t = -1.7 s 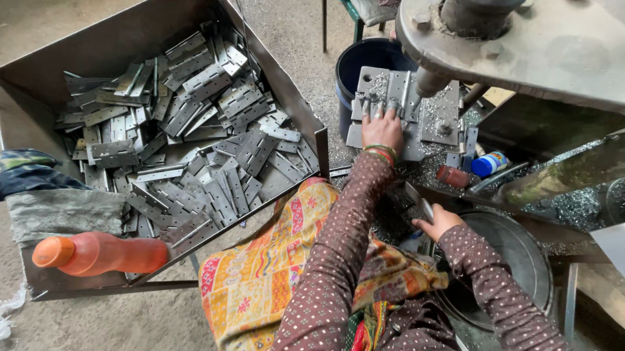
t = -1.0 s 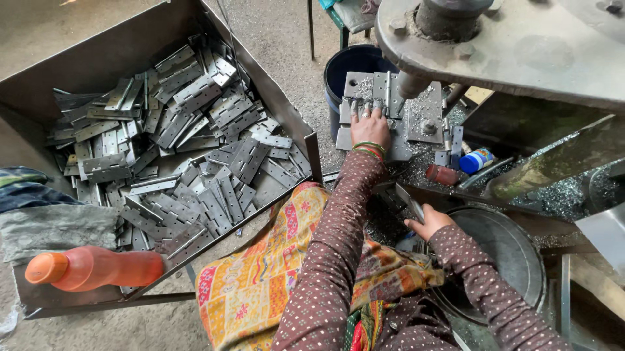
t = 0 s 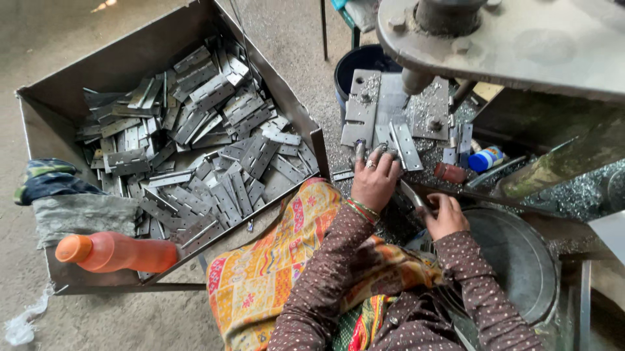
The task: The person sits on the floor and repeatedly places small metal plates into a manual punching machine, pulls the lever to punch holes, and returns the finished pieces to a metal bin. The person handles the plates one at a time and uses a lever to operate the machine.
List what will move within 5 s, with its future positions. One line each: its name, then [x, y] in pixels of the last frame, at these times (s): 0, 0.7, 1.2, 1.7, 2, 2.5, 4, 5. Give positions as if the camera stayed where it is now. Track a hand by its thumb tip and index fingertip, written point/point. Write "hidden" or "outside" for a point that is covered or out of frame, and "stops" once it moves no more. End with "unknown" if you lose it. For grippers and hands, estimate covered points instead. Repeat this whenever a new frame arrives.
metal press lever: [413, 197] [416, 199] [419, 200] [412, 212] [414, 210] [413, 211] [426, 205] [438, 200]
steel hinge plate: [397, 146] [382, 127] [397, 127] [393, 124] [394, 124] [394, 115] [396, 90] [396, 90]
steel hinge plate: [258, 156] [258, 156] [258, 156] [258, 156] [258, 156] [258, 156] [258, 156] [278, 162]
left hand: [396, 167]/[395, 160] [385, 141]/[365, 122] [394, 151]/[391, 142] [391, 147]/[389, 139] [391, 152]/[388, 144] [390, 143]/[387, 133] [389, 150]/[384, 137] [282, 163]/[275, 158]
right hand: [418, 207]/[432, 198] [420, 212]/[431, 202] [424, 216]/[434, 201] [410, 223]/[425, 218] [406, 225]/[426, 210] [405, 223]/[421, 217] [418, 222]/[436, 215] [433, 221]/[447, 219]

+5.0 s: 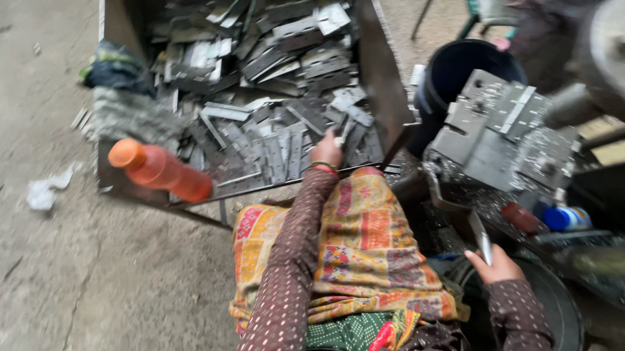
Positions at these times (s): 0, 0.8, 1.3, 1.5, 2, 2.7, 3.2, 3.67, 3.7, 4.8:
metal press lever: [480, 235] [460, 234] [461, 235] [451, 239] [463, 231] [456, 236] [467, 227] [456, 236] [459, 236] [458, 228]
steel hinge plate: [517, 110] [517, 110] [510, 102] [509, 101] [516, 92] hidden hidden hidden hidden hidden
steel hinge plate: [337, 135] [479, 157] [491, 146] [492, 145] [494, 135] [493, 130] [501, 126] [505, 121] [506, 122] [487, 181]
left hand: [338, 136]/[332, 128] [474, 185]/[457, 161] [480, 169]/[470, 151] [477, 170]/[467, 153] [469, 161]/[469, 147] [468, 160]/[465, 150] [473, 161]/[470, 147] [469, 156]/[473, 147] [469, 155]/[473, 146] [466, 192]/[467, 184]
right hand: [467, 254]/[480, 256] [446, 251]/[470, 251] [447, 250]/[466, 250] [439, 247]/[455, 246] [451, 248]/[472, 249] [446, 246]/[463, 249] [450, 244]/[475, 246] [444, 249]/[466, 245] [445, 248]/[469, 245] [446, 245]/[465, 249]

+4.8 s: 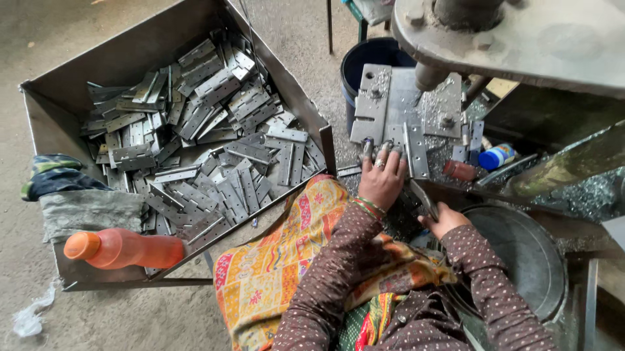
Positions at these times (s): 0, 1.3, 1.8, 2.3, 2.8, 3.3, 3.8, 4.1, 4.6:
metal press lever: [423, 199] [427, 204] [427, 198] [423, 209] [422, 208] [426, 202] [427, 197] [424, 207] [450, 184]
steel hinge plate: [406, 150] [406, 119] [405, 120] [406, 121] [405, 109] [409, 98] [409, 91] [410, 83] [420, 80]
left hand: [403, 166]/[401, 159] [411, 148]/[399, 133] [405, 150]/[398, 136] [403, 148]/[399, 137] [401, 138]/[398, 132] [403, 134]/[402, 129] [400, 131]/[401, 126] [403, 130]/[401, 126] [303, 184]/[284, 174]
right hand: [418, 218]/[437, 215] [419, 221]/[436, 214] [419, 215]/[440, 210] [415, 221]/[434, 212] [415, 220]/[432, 211] [417, 217]/[437, 207] [421, 216]/[444, 209] [414, 217]/[428, 213] [446, 205]/[465, 206]

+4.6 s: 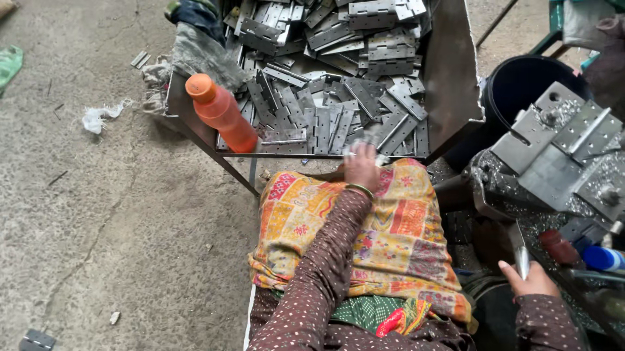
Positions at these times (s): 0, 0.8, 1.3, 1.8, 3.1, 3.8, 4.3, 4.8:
metal press lever: [519, 249] [535, 255] [535, 252] [536, 250] [483, 243] [478, 246] [476, 249] [473, 249]
steel hinge plate: [589, 133] [589, 133] [589, 133] [589, 133] [575, 121] [581, 119] hidden hidden
steel hinge plate: [337, 130] [346, 126] [345, 119] [345, 125] [556, 167] [557, 164] [561, 154] [577, 144]
left hand: [386, 157]/[375, 137] [367, 138]/[371, 120] [375, 140]/[373, 115] [369, 138]/[362, 117] [526, 194]/[512, 178] [511, 185]/[511, 173] [510, 178]/[512, 170] [522, 173]/[523, 167]
right hand: [501, 264]/[516, 276] [515, 268]/[530, 279] unknown

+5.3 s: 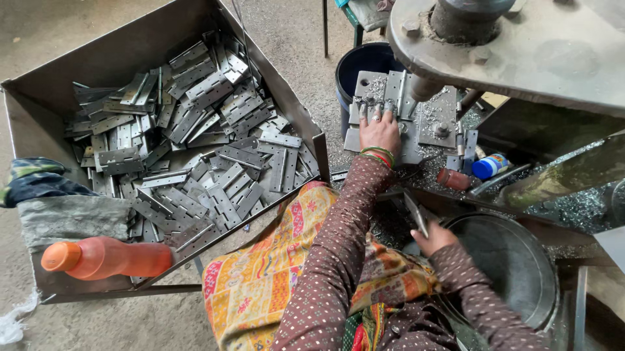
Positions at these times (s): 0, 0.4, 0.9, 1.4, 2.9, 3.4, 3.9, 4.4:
steel hinge plate: [400, 95] [399, 99] [409, 154] [386, 128] [398, 128] [399, 115] [400, 111] [402, 104]
left hand: [391, 129]/[391, 124] [396, 139]/[392, 130] [397, 163]/[398, 157] [397, 149]/[392, 133] [391, 155]/[388, 147] [394, 139]/[390, 132] [393, 145]/[392, 138] [395, 144]/[394, 137]

